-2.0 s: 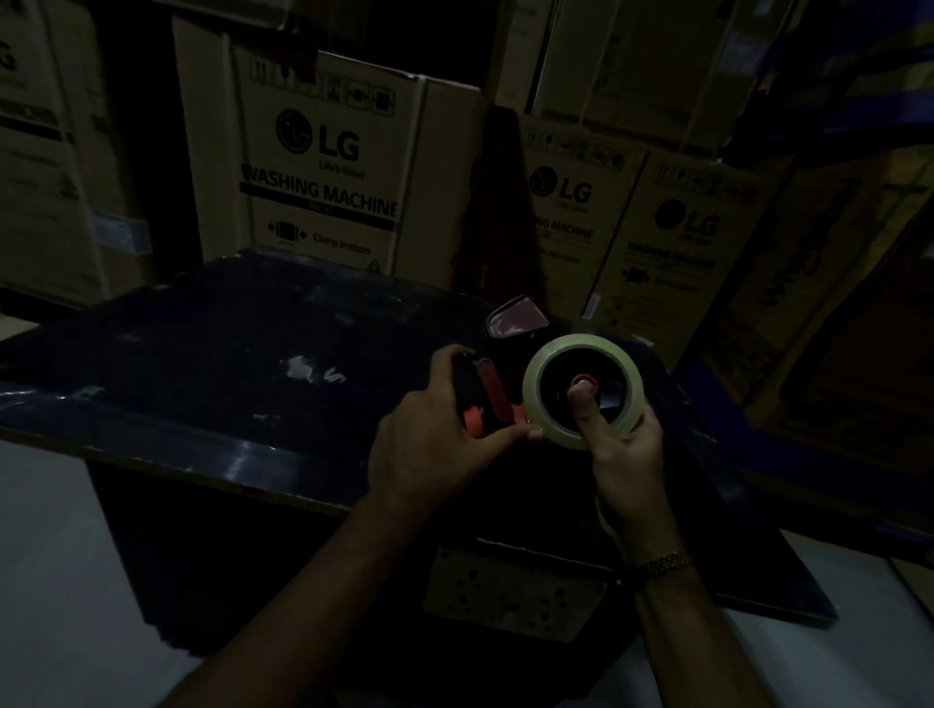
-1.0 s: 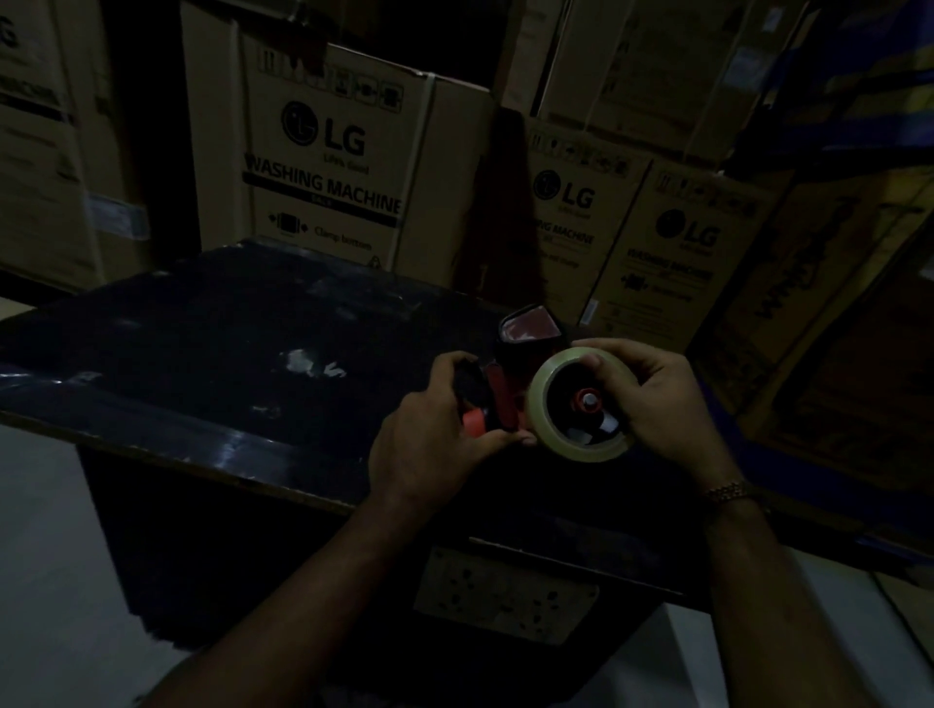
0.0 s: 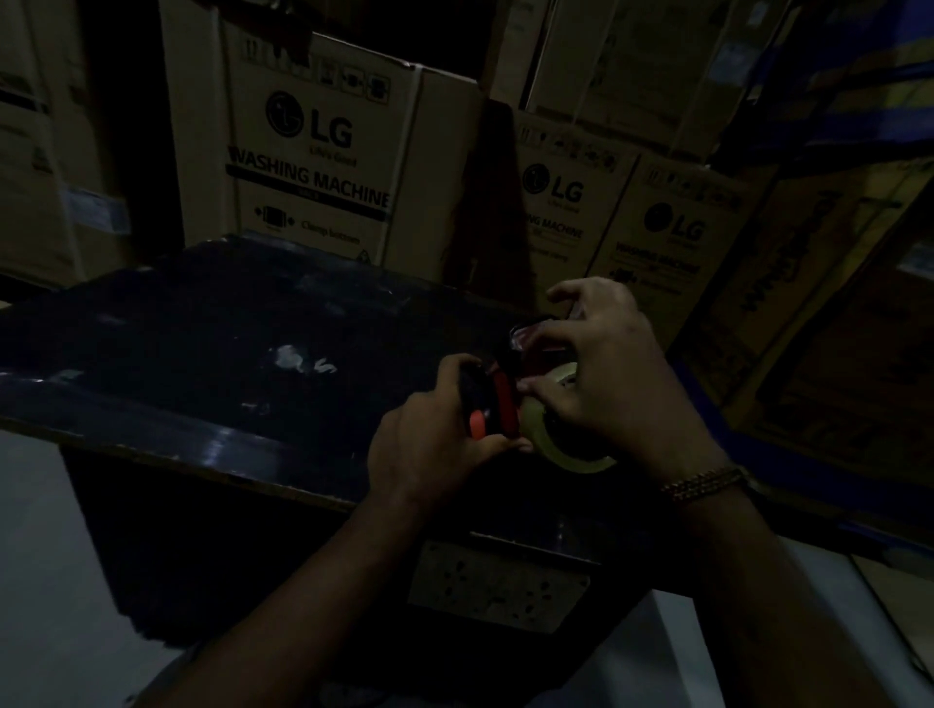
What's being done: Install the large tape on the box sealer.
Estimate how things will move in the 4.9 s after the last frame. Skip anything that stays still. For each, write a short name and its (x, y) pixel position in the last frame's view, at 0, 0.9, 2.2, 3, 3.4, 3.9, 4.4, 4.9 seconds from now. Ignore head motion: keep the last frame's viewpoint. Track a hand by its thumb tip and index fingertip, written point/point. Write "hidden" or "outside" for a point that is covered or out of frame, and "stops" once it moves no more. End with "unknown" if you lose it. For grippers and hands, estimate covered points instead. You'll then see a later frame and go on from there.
red and black box sealer: (506, 401) (504, 428) (510, 413) (537, 414) (529, 416) (513, 377) (545, 400) (584, 568)
large clear tape roll: (574, 419) (580, 450) (575, 434) (590, 453) (587, 460) (588, 383) (638, 370) (706, 527)
left hand: (527, 442)/(469, 354) (517, 449)/(484, 368) (514, 438)/(483, 347) (518, 449)/(516, 352) (510, 454)/(513, 355) (534, 416)/(506, 353) (569, 421)/(550, 405) (556, 545)/(583, 551)
right hand: (522, 380)/(529, 344) (502, 353)/(507, 341) (536, 258)/(539, 268) (630, 289)/(619, 280) (657, 366)/(646, 329) (659, 340)/(667, 338) (616, 427)/(558, 421) (610, 582)/(566, 567)

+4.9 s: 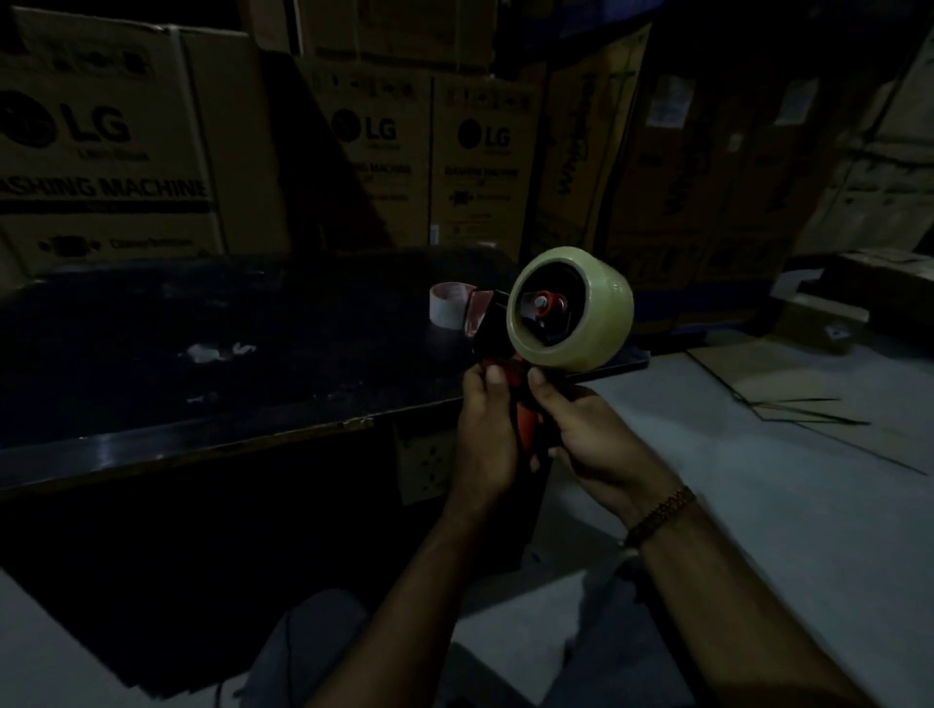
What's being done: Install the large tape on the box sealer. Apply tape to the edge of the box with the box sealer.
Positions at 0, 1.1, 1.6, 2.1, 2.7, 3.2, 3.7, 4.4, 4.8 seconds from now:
red and black box sealer: (514, 372) (535, 475) (530, 487) (528, 500) (534, 485) (530, 516) (522, 506) (546, 522) (585, 504)
large clear tape roll: (569, 309) (562, 405) (555, 430) (557, 442) (557, 420) (538, 453) (522, 443) (544, 459) (588, 435)
left hand: (492, 364)/(509, 366) (458, 340)/(455, 338) (493, 372)/(486, 353) (480, 373)/(471, 372) (483, 377)/(473, 371) (482, 378)/(472, 372) (483, 379)/(472, 372) (486, 376)/(475, 366) (463, 356)/(459, 342)
right hand: (531, 369)/(503, 381) (546, 475)/(527, 489) (535, 493)/(521, 507) (533, 503)/(518, 511) (534, 490)/(525, 509) (529, 515)/(525, 552) (522, 504)/(519, 544) (550, 518)/(548, 559) (564, 523)/(573, 543)

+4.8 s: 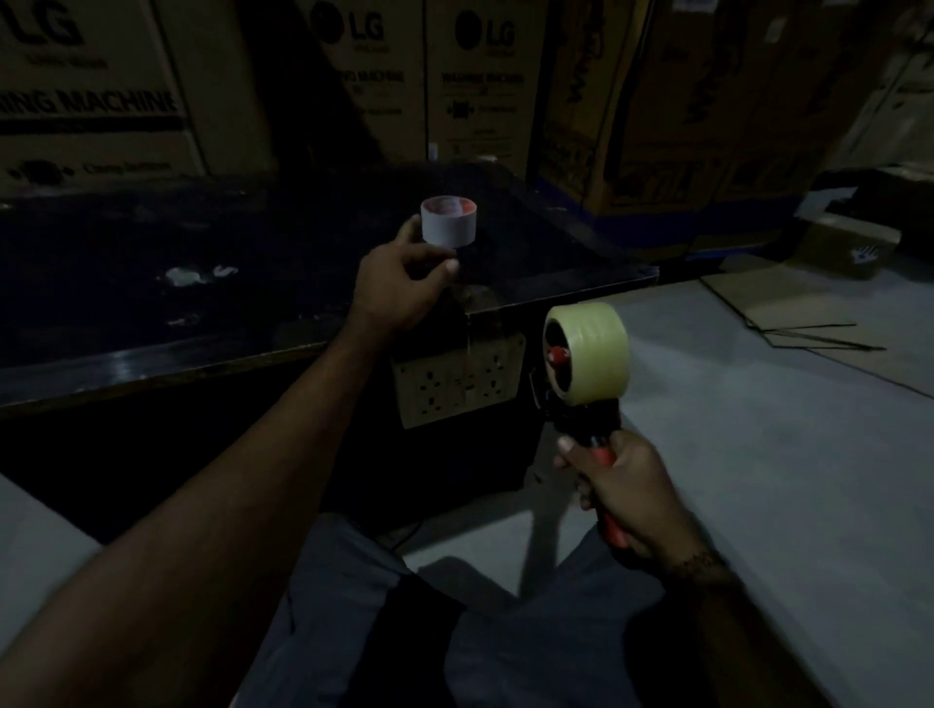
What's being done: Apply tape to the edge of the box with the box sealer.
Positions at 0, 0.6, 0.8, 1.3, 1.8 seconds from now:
red and black box sealer: (581, 420) (632, 316) (585, 253) (377, 214) (324, 236)
large clear tape roll: (587, 352) (652, 232) (614, 173) (391, 167) (327, 200)
left hand: (454, 271)/(450, 257) (467, 232)/(471, 223) (455, 212)/(458, 202) (307, 198)/(322, 197) (262, 242)/(273, 220)
right hand: (559, 439)/(568, 458) (631, 324)/(629, 365) (593, 261)/(591, 312) (391, 211)/(411, 252) (327, 232)/(347, 277)

